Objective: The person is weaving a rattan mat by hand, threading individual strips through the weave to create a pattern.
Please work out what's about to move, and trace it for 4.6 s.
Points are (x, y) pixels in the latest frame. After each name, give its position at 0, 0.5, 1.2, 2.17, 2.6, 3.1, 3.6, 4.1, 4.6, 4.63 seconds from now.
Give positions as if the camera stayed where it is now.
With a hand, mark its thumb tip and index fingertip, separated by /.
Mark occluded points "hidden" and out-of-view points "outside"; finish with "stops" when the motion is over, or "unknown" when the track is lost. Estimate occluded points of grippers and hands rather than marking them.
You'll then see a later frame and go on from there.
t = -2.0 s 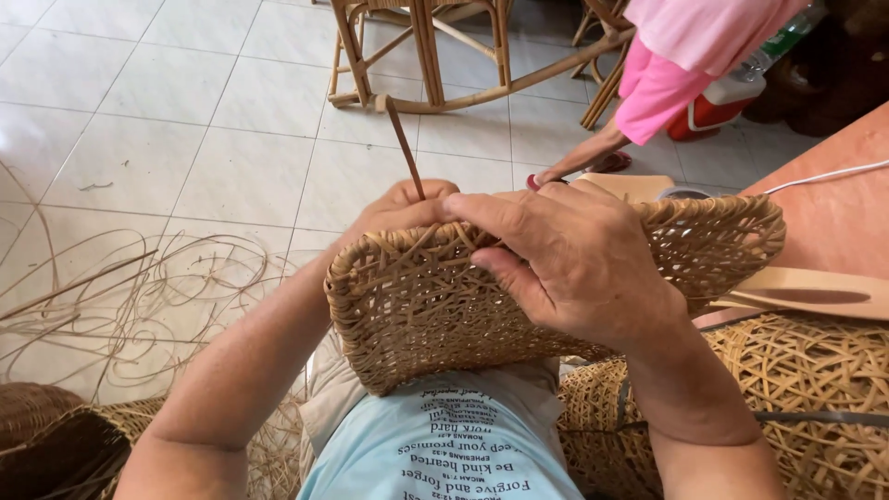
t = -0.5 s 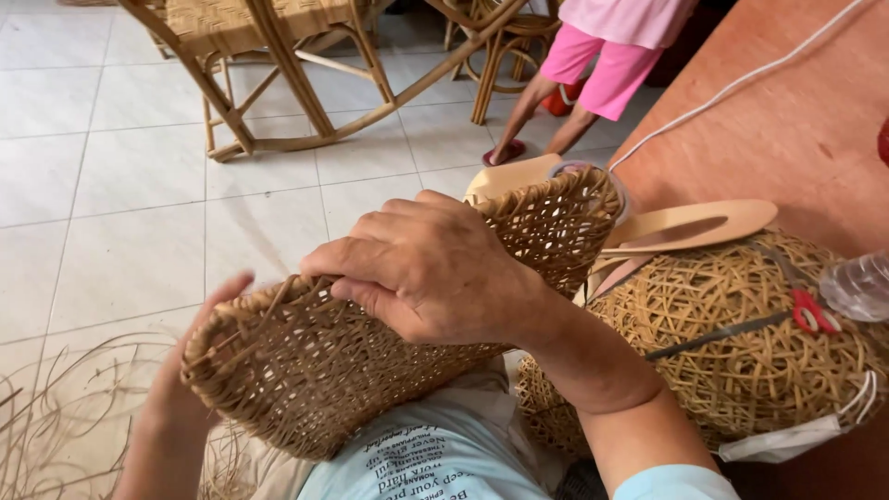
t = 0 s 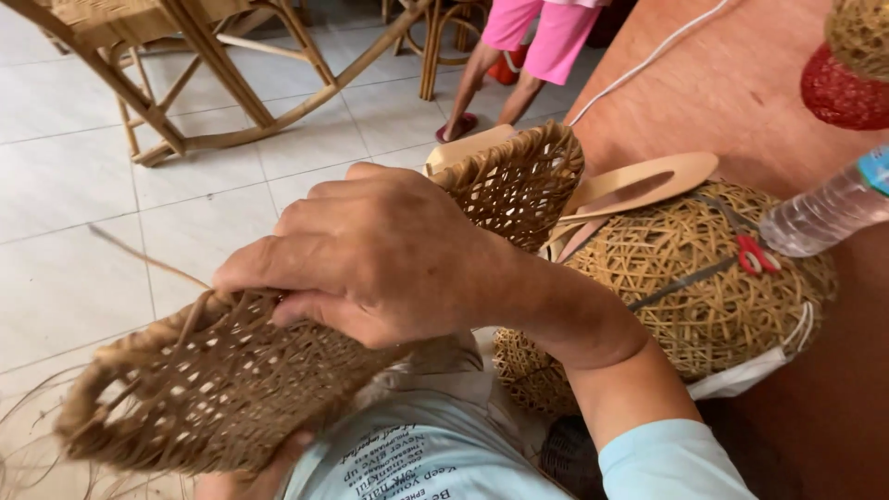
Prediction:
woven rattan mat: (326, 340) (301, 324) (294, 333) (302, 331) (301, 329) (300, 339) (298, 339) stops
thin rattan strip: (156, 262) (156, 262) (156, 262) (95, 364) (82, 383) (179, 343) (168, 367) (230, 409) (223, 418) (225, 417)
right hand: (269, 304)/(223, 287) (233, 409)/(206, 426) (323, 448)/(308, 452) (356, 424)/(346, 427) (357, 428)/(348, 429) (346, 437)/(345, 444) (319, 443)/(316, 419) (323, 445)/(322, 412) (318, 433)/(316, 400) (318, 432)/(316, 399)

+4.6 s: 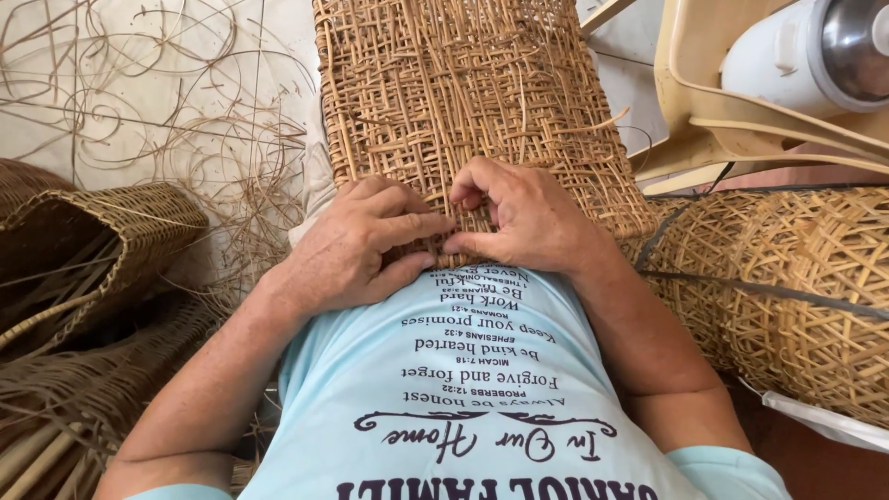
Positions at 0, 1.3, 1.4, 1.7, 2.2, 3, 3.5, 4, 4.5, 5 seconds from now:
thin rattan strip: (450, 208) (459, 126) (476, 132) (544, 148) (565, 294) (516, 218) (501, 323) (495, 348) (497, 362) (503, 357)
left hand: (432, 258)/(447, 233) (455, 257)/(435, 204) (455, 258)/(442, 201) (455, 258)/(436, 200) (457, 261)/(442, 212) (461, 259)/(452, 220) (461, 257)/(453, 211) (461, 257)/(456, 205) (457, 260)/(455, 209) (455, 256)/(448, 191)
right hand: (446, 236)/(457, 200) (445, 72)/(436, 67) (456, 78)/(447, 61) (522, 160)/(505, 107) (515, 280)/(505, 260) (478, 211)/(474, 220) (488, 273)/(470, 260) (491, 282)/(464, 264) (486, 301)/(463, 280) (501, 290)/(476, 277)

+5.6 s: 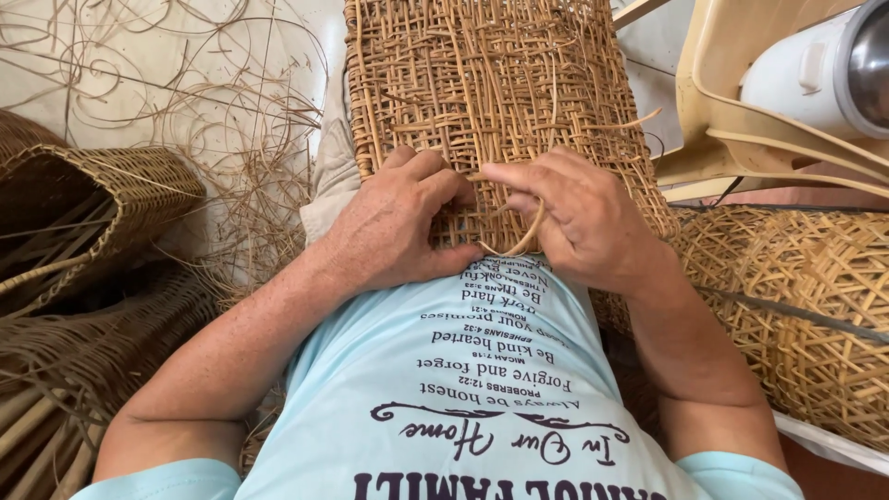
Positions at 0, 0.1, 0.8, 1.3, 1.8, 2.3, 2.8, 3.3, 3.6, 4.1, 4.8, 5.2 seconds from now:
thin rattan strip: (532, 231) (529, 249) (501, 325) (511, 231) (510, 220) (513, 206) (514, 333) (528, 291) (524, 290) (510, 276) (510, 276) (486, 257)
left hand: (478, 250)/(463, 204) (477, 250)/(466, 201) (466, 248)/(474, 194) (473, 251)/(471, 179) (473, 254)/(467, 172) (473, 250)/(469, 172) (474, 252)/(474, 199) (475, 252)/(478, 188) (475, 252)/(480, 175) (475, 253)/(484, 203) (474, 251)/(486, 195) (479, 246)/(467, 174)
right hand: (519, 204)/(486, 176) (518, 208)/(482, 183) (493, 261)/(466, 239) (516, 199)/(481, 181) (478, 201)/(481, 192) (495, 224)/(493, 214) (490, 245)/(497, 252) (483, 230)/(488, 230) (478, 232)/(481, 228) (478, 228)/(484, 228) (469, 201)/(479, 195) (479, 160)/(484, 168)

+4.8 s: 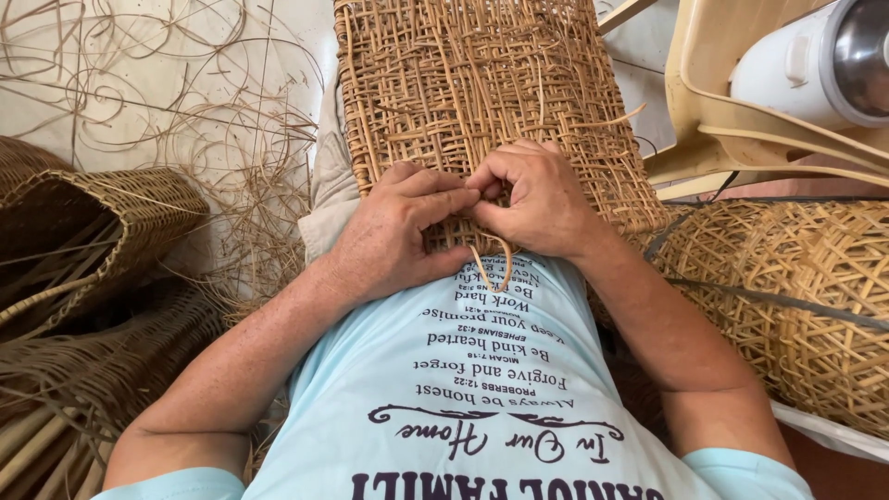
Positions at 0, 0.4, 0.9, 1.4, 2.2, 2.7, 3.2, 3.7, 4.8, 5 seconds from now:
thin rattan strip: (506, 278) (481, 260) (474, 87) (475, 100) (457, 96) (484, 99) (462, 113) (512, 159) (498, 167) (500, 162)
left hand: (468, 255)/(478, 200) (473, 250)/(457, 179) (469, 251)/(458, 192) (478, 255)/(491, 216) (481, 246)/(477, 200) (462, 230)/(448, 176) (454, 235)/(456, 187) (449, 225)/(446, 197) (445, 230)/(446, 200) (444, 233)/(449, 190)
right hand: (462, 206)/(472, 200) (470, 165)/(475, 173) outside/(504, 41) (447, 15)/(435, 37) (441, 63)/(440, 90) (474, 45)/(495, 66) (460, 79)/(444, 69) (498, 151)/(493, 139) (473, 181)/(469, 178) (477, 168)/(469, 169)

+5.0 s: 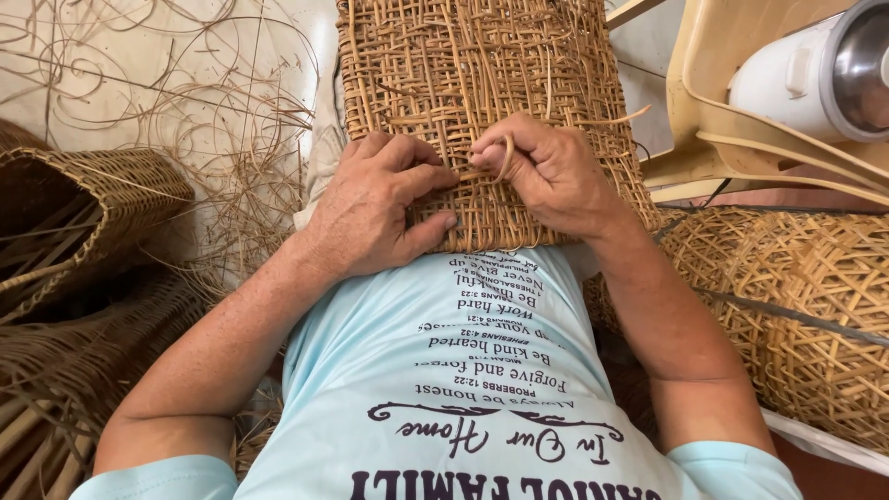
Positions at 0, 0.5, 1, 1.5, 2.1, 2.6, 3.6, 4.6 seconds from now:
thin rattan strip: (508, 150) (521, 138) (533, 152) (540, 152) (508, 184) (530, 179) (539, 190) (512, 222)
left hand: (449, 221)/(455, 177) (450, 221)/(452, 190) (448, 221)/(449, 189) (447, 222)/(451, 179) (450, 222)/(458, 187) (443, 221)/(463, 183) (463, 160)/(456, 162) (472, 166)/(453, 166)
right hand: (484, 155)/(477, 156) (499, 138)/(483, 132) (504, 154)/(487, 144) (511, 152)/(496, 142) (485, 183)/(477, 181) (493, 182)/(484, 171) (495, 180)/(489, 169) (494, 185)/(491, 189)

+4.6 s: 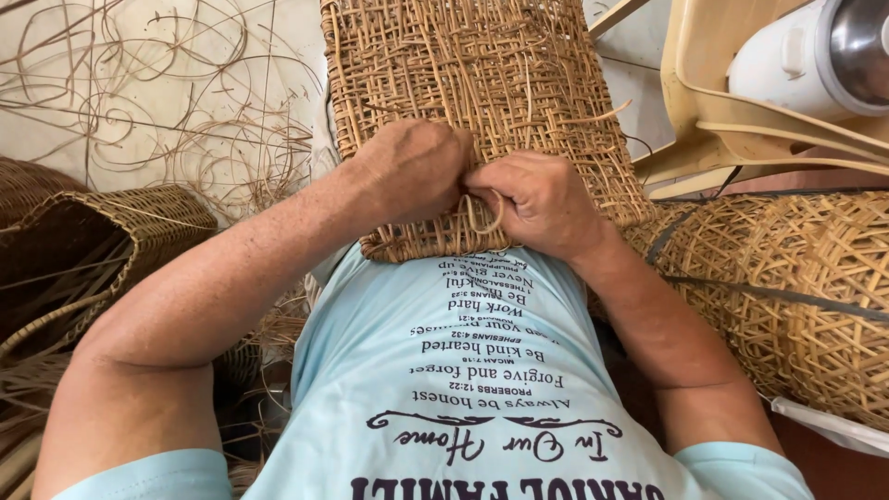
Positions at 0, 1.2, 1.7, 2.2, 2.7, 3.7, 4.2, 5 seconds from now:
thin rattan strip: (493, 222) (536, 187) (490, 233) (495, 247) (489, 241) (459, 175) (443, 121) (448, 108)
left hand: (453, 172)/(436, 174) (446, 173)/(429, 176) (445, 172)/(440, 169) (435, 167)/(437, 164) (438, 162)/(445, 169) (439, 163)/(443, 166) (409, 65)/(399, 76) (436, 73)/(442, 45)
right hand: (472, 187)/(471, 191) (499, 157)/(497, 151) (464, 181)/(458, 188) (459, 193)/(457, 196) (465, 194)/(459, 192) (487, 198)/(469, 197) (465, 181)/(460, 177) (459, 200)/(460, 195)

